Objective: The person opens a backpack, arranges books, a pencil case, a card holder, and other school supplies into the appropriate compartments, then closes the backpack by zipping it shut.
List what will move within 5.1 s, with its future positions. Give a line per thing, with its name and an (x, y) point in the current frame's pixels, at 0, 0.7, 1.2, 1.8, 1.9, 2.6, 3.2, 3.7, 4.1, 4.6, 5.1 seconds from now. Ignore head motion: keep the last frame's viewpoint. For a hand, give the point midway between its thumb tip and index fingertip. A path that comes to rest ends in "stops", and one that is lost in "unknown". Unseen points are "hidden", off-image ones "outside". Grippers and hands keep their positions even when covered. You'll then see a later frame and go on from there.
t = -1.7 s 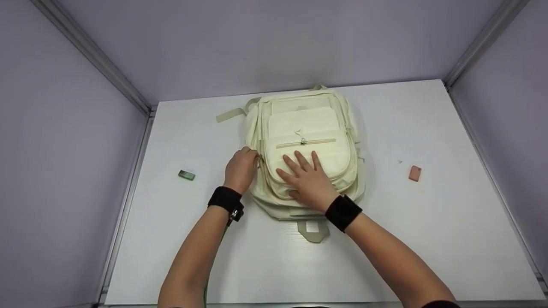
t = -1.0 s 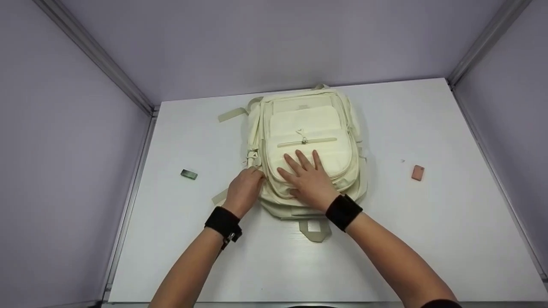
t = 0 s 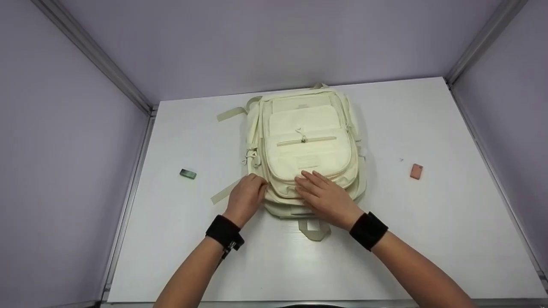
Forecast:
left hand: (268, 184) (269, 187) (279, 197) (281, 200) (280, 200) (282, 192) (281, 191) (279, 190) (278, 189) (288, 193) (306, 195)
right hand: (300, 193) (299, 205) (299, 204) (295, 200) (292, 200) (286, 200) (291, 199) (302, 202) (316, 200) stops

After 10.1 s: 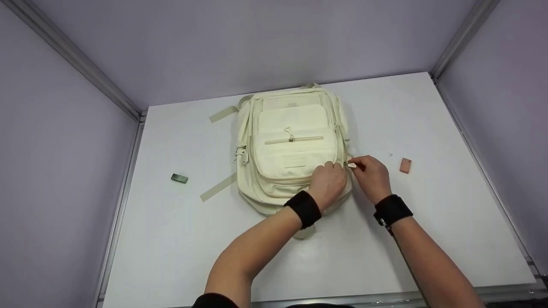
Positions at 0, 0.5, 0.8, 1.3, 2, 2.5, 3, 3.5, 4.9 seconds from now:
left hand: (339, 173) (337, 173) (336, 175) (337, 174) (337, 172) (337, 174) (335, 175) (328, 148) (327, 145)
right hand: (350, 163) (351, 155) (349, 144) (346, 130) (345, 124) (351, 123) (343, 124) (335, 131) (342, 148)

